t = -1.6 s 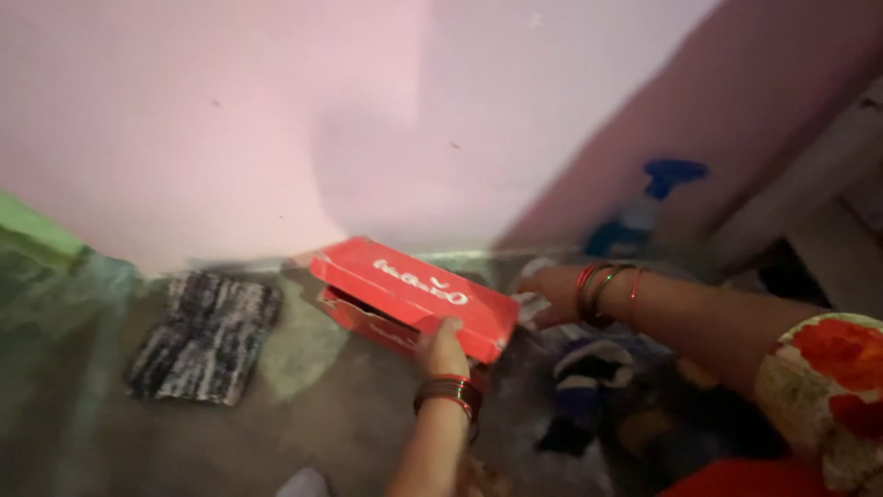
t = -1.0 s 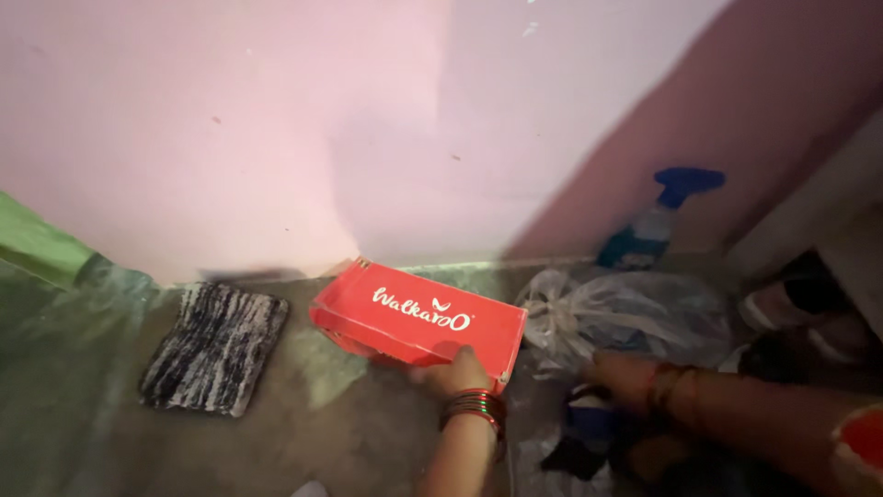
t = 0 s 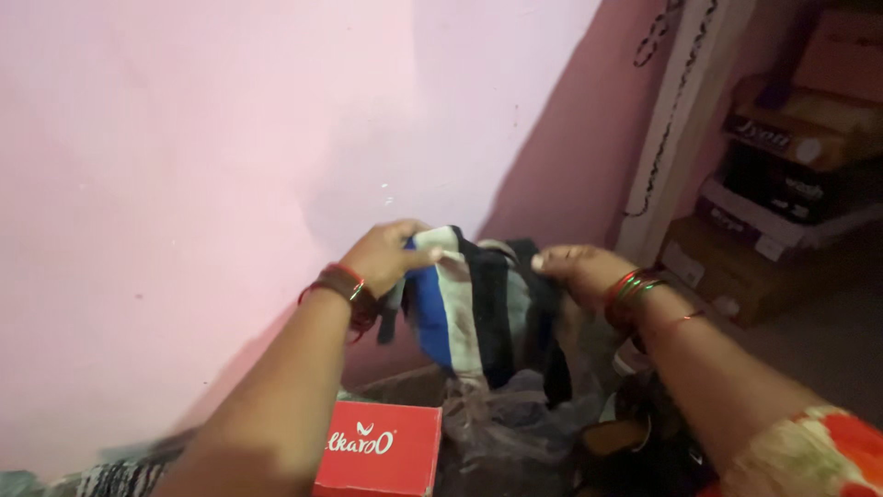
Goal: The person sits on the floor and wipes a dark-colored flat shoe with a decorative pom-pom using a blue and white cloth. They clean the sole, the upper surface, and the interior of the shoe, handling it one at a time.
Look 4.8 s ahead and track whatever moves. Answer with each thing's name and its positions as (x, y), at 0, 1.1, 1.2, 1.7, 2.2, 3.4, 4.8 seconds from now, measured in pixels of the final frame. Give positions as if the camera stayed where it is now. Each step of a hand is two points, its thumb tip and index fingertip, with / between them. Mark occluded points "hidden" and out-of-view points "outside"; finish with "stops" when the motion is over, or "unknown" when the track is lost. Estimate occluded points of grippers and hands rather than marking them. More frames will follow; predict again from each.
blue, white, grey and black striped cloth: (476, 306) (474, 306) (470, 303) (471, 325) (497, 280) (739, 337) (619, 332)
dark sandal with tan insole and pom-pom: (635, 433) (635, 433) (635, 433) (635, 433) (635, 433) (658, 409) (569, 369)
left hand: (430, 273)/(428, 261) (469, 230)/(487, 228) (453, 212)/(478, 211) (406, 276)/(403, 269) (474, 233)/(497, 236) (690, 414)/(669, 415) (577, 361)/(579, 357)
right hand: (542, 277)/(549, 282) (498, 347)/(493, 298) (495, 329)/(488, 308) (508, 271)/(480, 281) (507, 299)/(516, 221) (739, 334)/(727, 298) (624, 330)/(607, 294)

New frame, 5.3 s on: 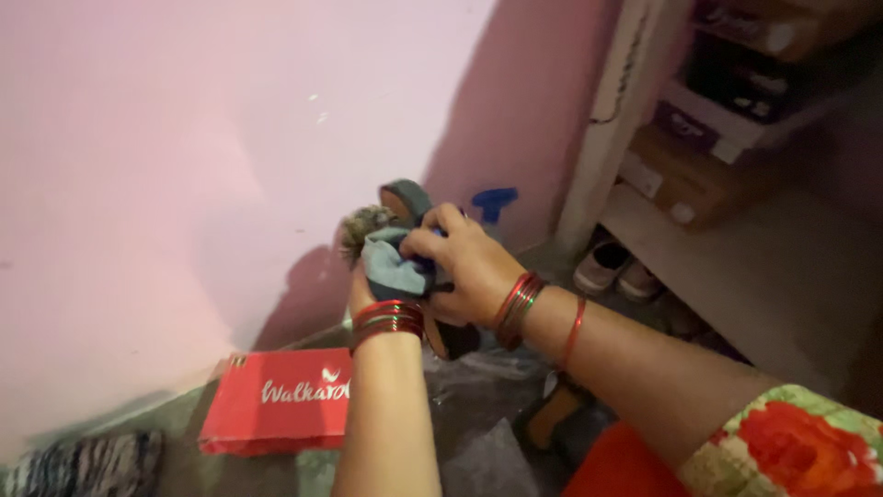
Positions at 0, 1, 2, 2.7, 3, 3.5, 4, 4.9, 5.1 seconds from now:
blue, white, grey and black striped cloth: (403, 265) (422, 245) (446, 216) (454, 210) (450, 223) (446, 216) (448, 211) (474, 265) (467, 266)
dark sandal with tan insole and pom-pom: (422, 262) (377, 243) (373, 257) (392, 245) (400, 245) (414, 267) (434, 295) (452, 312) (437, 303)
left hand: (392, 232)/(415, 234) (348, 236)/(364, 235) (395, 215)/(401, 206) (380, 223)/(405, 219) (384, 227)/(402, 220) (401, 233)/(417, 230) (430, 255)/(435, 251) (442, 272)/(446, 289) (433, 265)/(436, 280)
right hand: (430, 300)/(404, 251) (453, 284)/(423, 245) (479, 242)/(440, 220) (466, 271)/(443, 234) (472, 271)/(441, 252) (472, 263)/(440, 220) (477, 260)/(438, 214) (490, 276)/(459, 246) (484, 281)/(455, 247)

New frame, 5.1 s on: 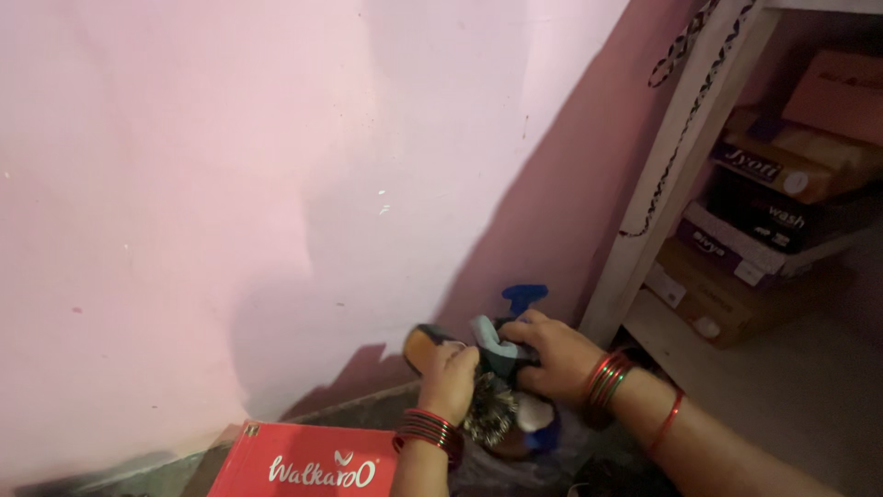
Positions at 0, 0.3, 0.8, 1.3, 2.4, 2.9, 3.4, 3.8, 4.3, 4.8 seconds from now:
blue, white, grey and black striped cloth: (510, 359) (518, 341) (516, 352) (514, 368) (509, 337) (526, 310) (501, 335) (526, 314) (503, 335) (488, 336)
dark sandal with tan insole and pom-pom: (477, 392) (486, 394) (480, 395) (484, 399) (494, 404) (499, 425) (488, 411) (493, 418) (506, 427) (492, 411)
left hand: (472, 351)/(471, 366) (496, 363)/(487, 361) (484, 355)/(479, 357) (474, 359)/(471, 375) (486, 355)/(490, 366) (510, 389)/(511, 399) (491, 367)/(494, 375) (495, 377)/(499, 386) (503, 374)/(505, 383) (482, 357)/(488, 365)
right hand: (527, 377)/(500, 338) (530, 361)/(512, 320) (523, 368)/(509, 324) (523, 375)/(499, 337) (517, 355)/(502, 308) (539, 328)/(529, 288) (520, 359)/(501, 322) (545, 327)/(530, 290) (524, 348)/(509, 309) (510, 366)/(491, 331)

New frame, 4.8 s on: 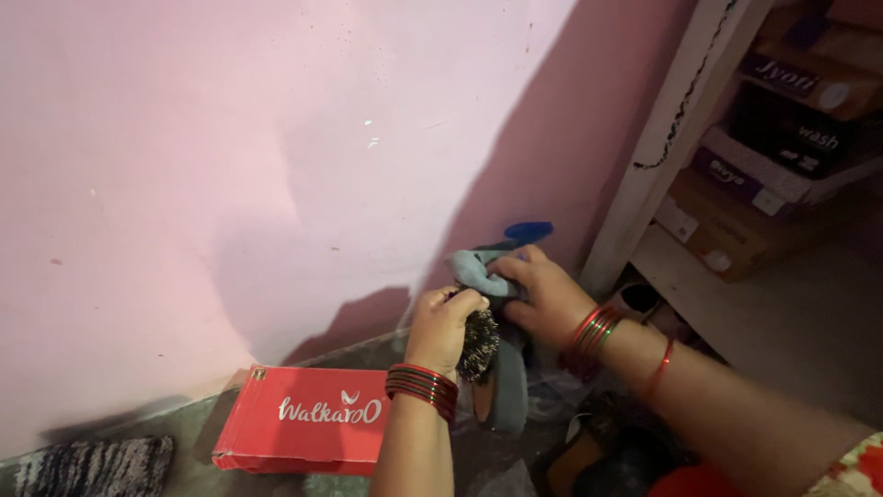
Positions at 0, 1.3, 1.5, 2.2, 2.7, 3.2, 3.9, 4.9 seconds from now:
blue, white, grey and black striped cloth: (490, 276) (486, 273) (501, 305) (523, 243) (501, 243) (491, 277) (484, 322) (486, 322)
dark sandal with tan insole and pom-pom: (494, 351) (469, 350) (457, 334) (434, 291) (456, 278) (431, 284) (409, 289) (413, 279)
left hand: (484, 297)/(490, 305) (456, 305)/(459, 300) (445, 303)/(453, 308) (417, 259)/(425, 261) (444, 265)/(440, 252) (392, 269)/(409, 252) (368, 273)/(374, 262) (365, 265)/(418, 241)
right hand: (514, 306)/(494, 271) (527, 312)/(484, 280) (543, 318)/(504, 314) (545, 274)/(523, 231) (517, 296)/(501, 245) (530, 316)/(500, 274) (518, 349)/(488, 310) (529, 337)/(486, 314)

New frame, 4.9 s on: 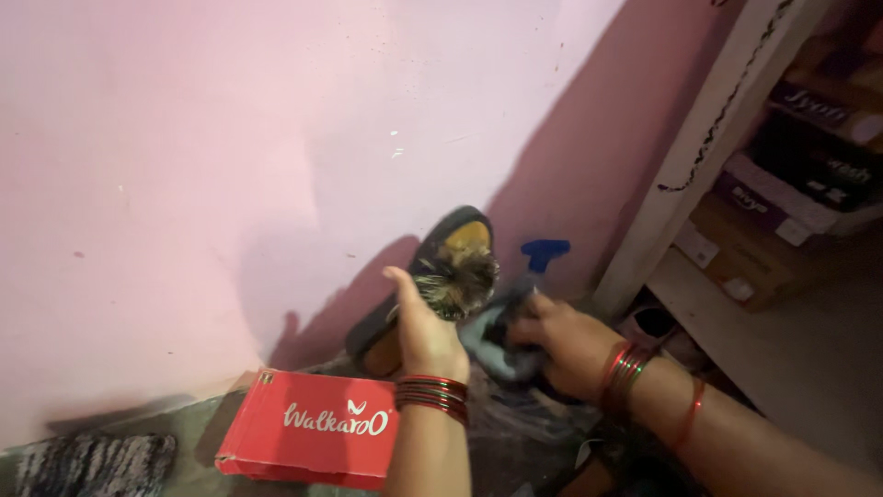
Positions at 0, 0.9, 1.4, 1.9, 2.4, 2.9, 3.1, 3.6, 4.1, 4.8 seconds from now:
blue, white, grey and black striped cloth: (505, 340) (534, 249) (537, 253) (543, 253) (548, 283) (586, 241) (587, 255) (559, 257) (549, 283) (514, 279)
dark sandal with tan insole and pom-pom: (433, 290) (458, 302) (459, 305) (450, 316) (492, 344) (551, 352) (549, 338) (508, 310) (481, 290) (472, 309)
left hand: (387, 272)/(440, 252) (408, 270)/(468, 257) (422, 268)/(453, 255) (439, 274)/(452, 280) (513, 333)/(501, 343) (553, 349)/(545, 361) (539, 326)/(542, 303) (527, 338)/(510, 302) (497, 326)/(483, 270) (448, 308)/(446, 267)
right hand: (550, 358)/(506, 331) (563, 302)/(542, 253) (562, 307)/(542, 261) (566, 300)/(547, 254) (576, 298)/(557, 260) (594, 264)/(594, 224) (603, 263)/(587, 246) (570, 274)/(552, 233) (565, 305)/(537, 254) (550, 313)/(513, 261)

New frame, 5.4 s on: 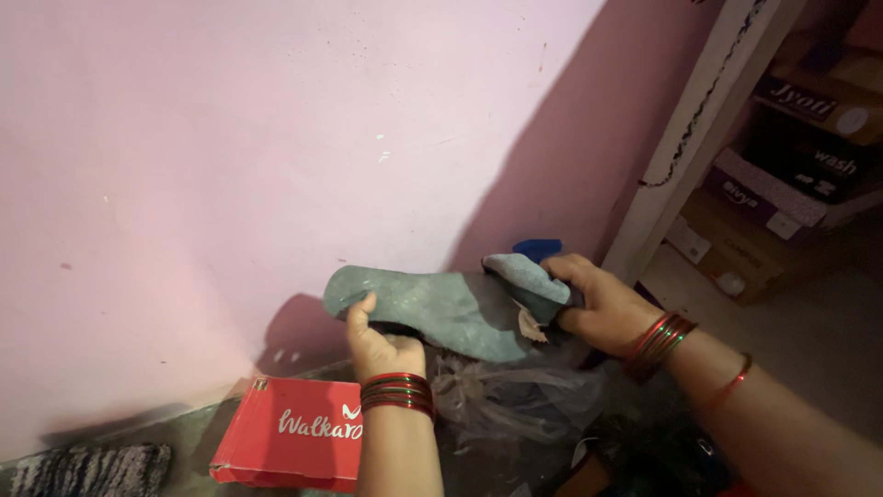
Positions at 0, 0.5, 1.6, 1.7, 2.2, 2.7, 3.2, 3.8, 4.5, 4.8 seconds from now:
blue, white, grey and black striped cloth: (531, 290) (546, 283) (488, 282) (525, 290) (567, 293) (589, 235) (553, 274) (544, 286) (526, 311) (522, 304)
dark sandal with tan insole and pom-pom: (430, 309) (443, 287) (443, 287) (458, 286) (511, 278) (534, 270) (488, 302) (474, 298) (468, 317) (488, 298)
left hand: (366, 293)/(369, 286) (397, 300)/(388, 314) (462, 291)/(432, 278) (452, 290)/(422, 277) (529, 310)/(510, 258) (483, 299)/(440, 251) (497, 312)/(478, 287) (482, 314)/(464, 278) (472, 304)/(451, 293) (504, 309)/(469, 275)
right hand: (560, 321)/(537, 277) (558, 308)/(546, 266) (526, 325)/(496, 283) (558, 323)/(528, 287) (569, 245)/(551, 258) (562, 258)/(573, 232) (537, 295)/(543, 261) (573, 314)/(559, 278) (529, 329)/(522, 288) (523, 318)/(515, 272)

